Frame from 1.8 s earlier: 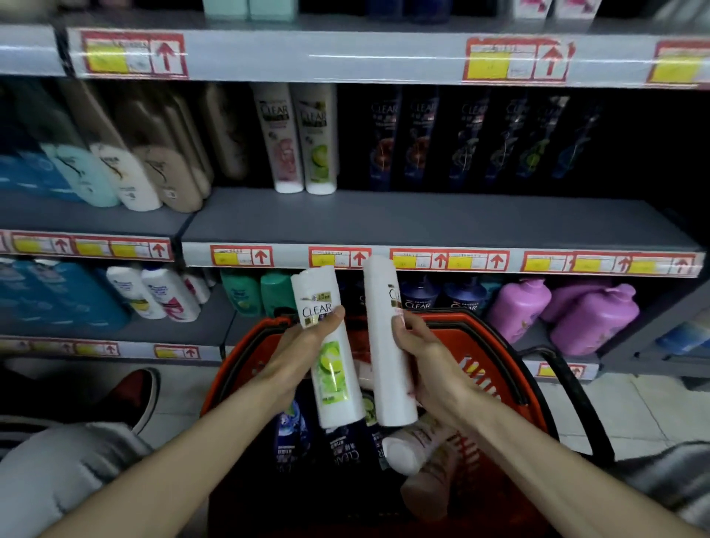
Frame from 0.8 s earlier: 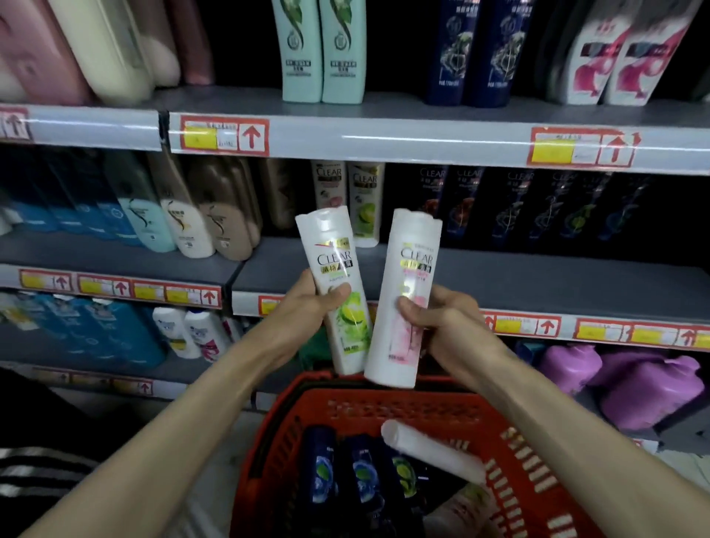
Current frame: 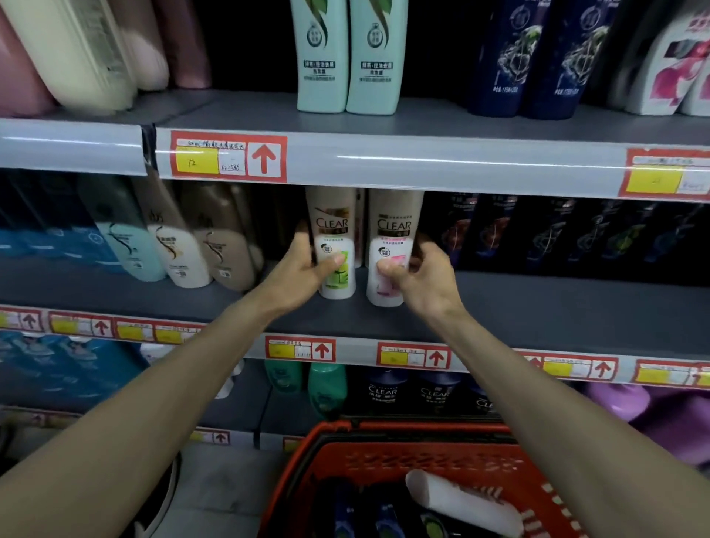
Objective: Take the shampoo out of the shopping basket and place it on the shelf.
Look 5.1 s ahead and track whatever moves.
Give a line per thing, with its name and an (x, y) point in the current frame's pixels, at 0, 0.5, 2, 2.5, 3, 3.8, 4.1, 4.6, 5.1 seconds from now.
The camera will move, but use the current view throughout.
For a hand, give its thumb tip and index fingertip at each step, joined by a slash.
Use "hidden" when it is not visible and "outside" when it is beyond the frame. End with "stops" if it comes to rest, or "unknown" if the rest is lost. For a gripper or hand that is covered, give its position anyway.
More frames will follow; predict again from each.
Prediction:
white Clear shampoo bottle with green label: (334, 242) (343, 233) (337, 217) stops
white Clear shampoo bottle with pink label: (390, 246) (387, 237) stops
white Clear shampoo bottle with green label: outside outside outside outside outside outside (415, 510) (361, 472) (366, 340)
white Clear shampoo bottle with pink label: (464, 502) (464, 502) (464, 502) (474, 511) (485, 520) (463, 520) outside (474, 498) (462, 337)
left hand: (339, 258)/(325, 243) (344, 273)/(337, 262) outside/(447, 533) outside outside (421, 511)/(407, 472) (390, 445)/(387, 432) (352, 390)/(367, 390) (339, 277)/(346, 255)
right hand: (381, 267)/(398, 247) (379, 275)/(393, 267) unknown

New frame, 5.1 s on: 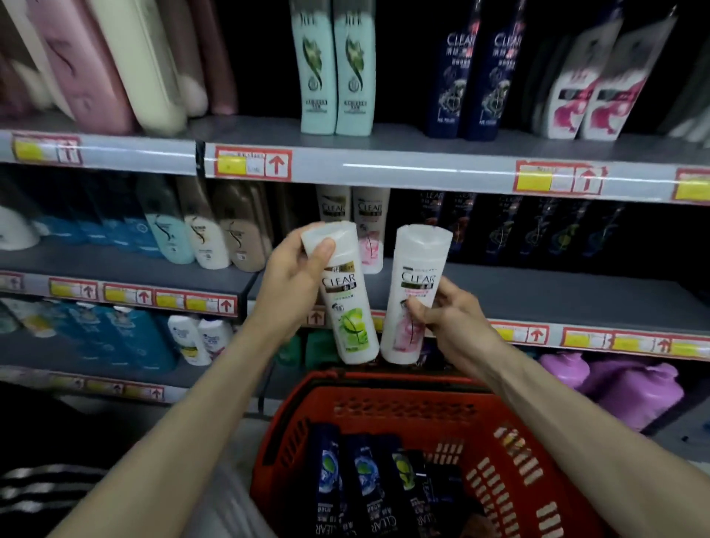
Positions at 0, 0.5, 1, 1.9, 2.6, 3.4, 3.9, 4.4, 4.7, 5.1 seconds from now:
white Clear shampoo bottle with green label: (344, 293) (326, 244) (334, 240) (335, 232) stops
white Clear shampoo bottle with pink label: (414, 294) (381, 246) (373, 243) (371, 234) stops
white Clear shampoo bottle with green label: (479, 527) (479, 527) (479, 527) (479, 527) (479, 527) outside outside (457, 492) (447, 432) (442, 365)
left hand: (325, 244)/(330, 232) (312, 200)/(310, 203) (335, 209)/(325, 221) (340, 270)/(320, 247) (408, 354)/(383, 315) (461, 532)/(450, 534) outside/(453, 527) (472, 481)/(472, 430) (435, 346)/(431, 339) (438, 404)/(437, 373)
right hand: (407, 308)/(405, 280) (376, 251)/(379, 231) (366, 255)/(383, 238) (366, 266)/(375, 259) (426, 349)/(416, 332) outside/(464, 533) outside/(462, 523) (467, 526)/(448, 473) (447, 445)/(437, 429) (443, 366)/(430, 355)

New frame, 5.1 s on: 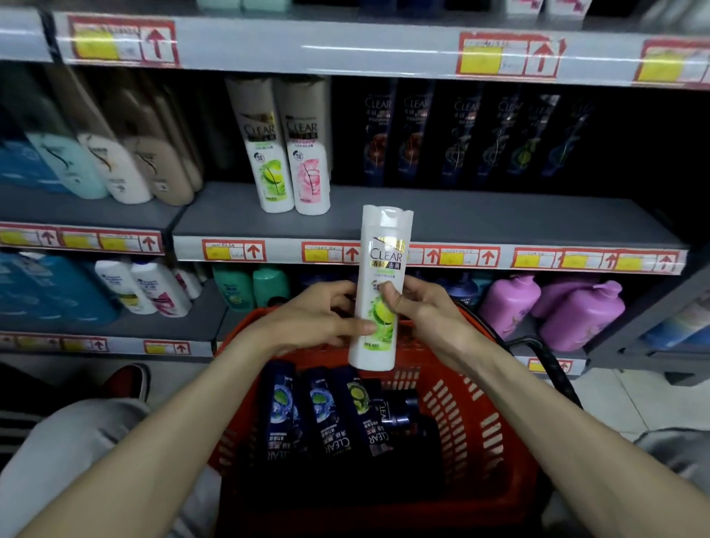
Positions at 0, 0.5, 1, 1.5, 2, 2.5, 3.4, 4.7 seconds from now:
white Clear shampoo bottle with green label: (380, 288) (339, 200) (271, 163) (256, 157) (260, 159) (259, 166) stops
navy Clear shampoo bottle with green label: (364, 410) (364, 410) (364, 410) (364, 410) (364, 410) (364, 410) (360, 404) (363, 357)
navy Clear shampoo bottle with blue label: (325, 414) (325, 414) (325, 414) (325, 414) (325, 414) (325, 414) (327, 423) (382, 417)
left hand: (377, 328)/(379, 298) (334, 241)/(332, 205) (261, 206)/(248, 156) (263, 214)/(227, 161) (261, 213)/(232, 184) (304, 279)/(321, 275) (304, 435)/(342, 406) (405, 435)/(385, 405)
right hand: (381, 289)/(372, 281) (339, 250)/(342, 181) (273, 209)/(280, 147) (275, 220)/(266, 162) (279, 211)/(284, 180) (359, 310)/(357, 296) (361, 441)/(373, 414) (364, 374)/(358, 332)

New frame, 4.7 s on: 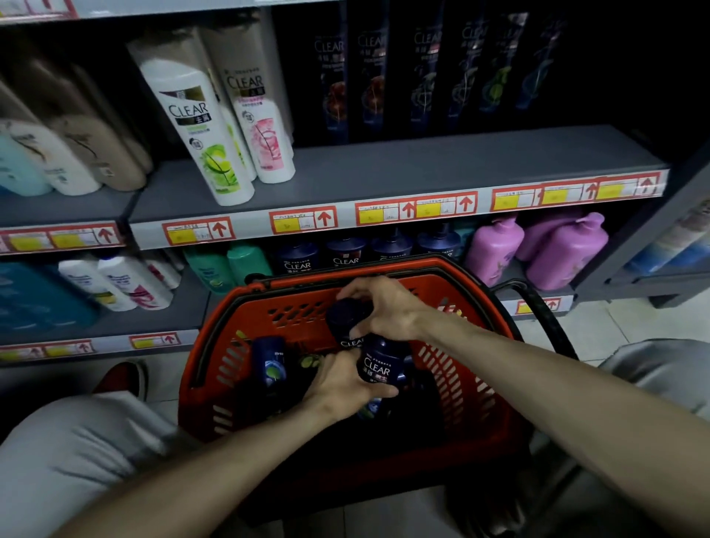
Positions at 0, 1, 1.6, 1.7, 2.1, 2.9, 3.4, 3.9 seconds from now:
navy Clear shampoo bottle with green label: (349, 322) (323, 358) (332, 333) (332, 320) (363, 273) (487, 161) (515, 102) (509, 98)
navy Clear shampoo bottle with blue label: (377, 377) (365, 367) (376, 347) (382, 333) (433, 255) (555, 169) (566, 102) (553, 99)
left hand: (399, 391)/(377, 365) (325, 335)/(315, 351) (337, 298)/(325, 317) (335, 281)/(324, 291) (371, 225)/(349, 236) (513, 128)/(507, 130) (537, 74)/(508, 85) (526, 132)/(493, 110)
right hand: (351, 338)/(341, 298) (355, 382)/(364, 363) (365, 325)/(370, 326) (374, 308)/(375, 316) (453, 217)/(417, 238) (560, 167)/(552, 165) (567, 101)/(589, 82) (546, 131)/(574, 112)

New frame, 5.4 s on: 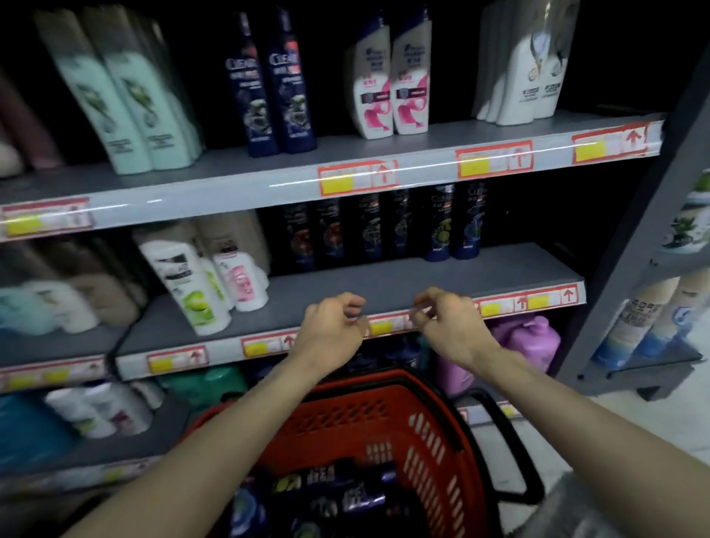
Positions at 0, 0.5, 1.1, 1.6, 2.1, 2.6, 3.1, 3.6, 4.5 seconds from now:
navy Clear shampoo bottle with blue label: (246, 510) (246, 510) (238, 512) (235, 511) (269, 435) (276, 447) (324, 427) (336, 411) (455, 241)
navy Clear shampoo bottle with blue label: outside outside outside (287, 530) (331, 444) (337, 432) (374, 423) (378, 393) (511, 233)
left hand: (363, 317)/(365, 305) (252, 434)/(257, 425) outside/(269, 511) (221, 522)/(261, 491) (277, 467)/(246, 442) (285, 427)/(293, 441) (328, 425)/(325, 408) (342, 404)/(334, 382) (453, 230)/(444, 230)
right hand: (415, 313)/(415, 304) (305, 420)/(304, 415) outside outside (341, 408)/(346, 411) (344, 366)/(350, 373) (363, 339)/(348, 367) (359, 353)/(360, 349) (523, 189)/(532, 197)

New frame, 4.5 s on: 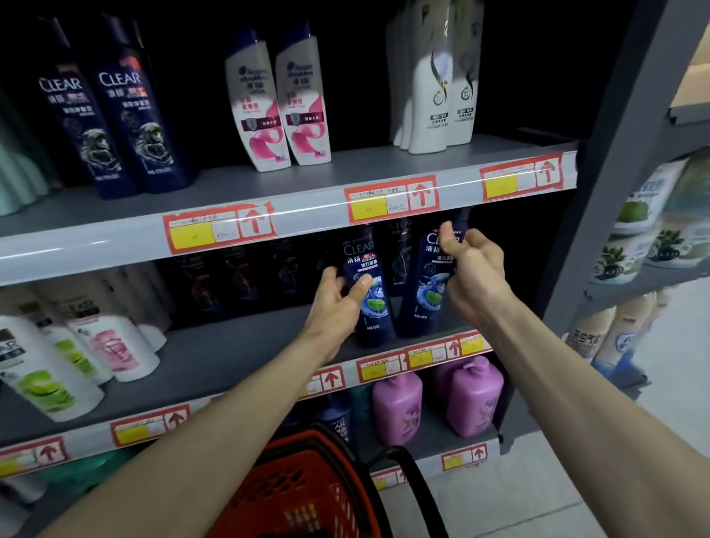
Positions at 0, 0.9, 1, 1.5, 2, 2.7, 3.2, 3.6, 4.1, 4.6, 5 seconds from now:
navy Clear shampoo bottle with blue label: (367, 288) (384, 276) (388, 270) (394, 269) (398, 279) (398, 281) (398, 281) hidden hidden hidden hidden
left hand: (367, 275)/(359, 273) (387, 313)/(373, 286) (392, 307)/(374, 283) (394, 307)/(383, 290) (401, 304)/(391, 290) (304, 381)/(313, 366) (114, 508)/(128, 480) outside outside outside outside
right hand: (439, 227)/(455, 231) (411, 315)/(441, 295) (414, 312)/(443, 296) (417, 308)/(443, 292) (414, 311)/(444, 291) (421, 318)/(447, 294) (232, 459)/(244, 432) outside outside outside outside/(238, 533)

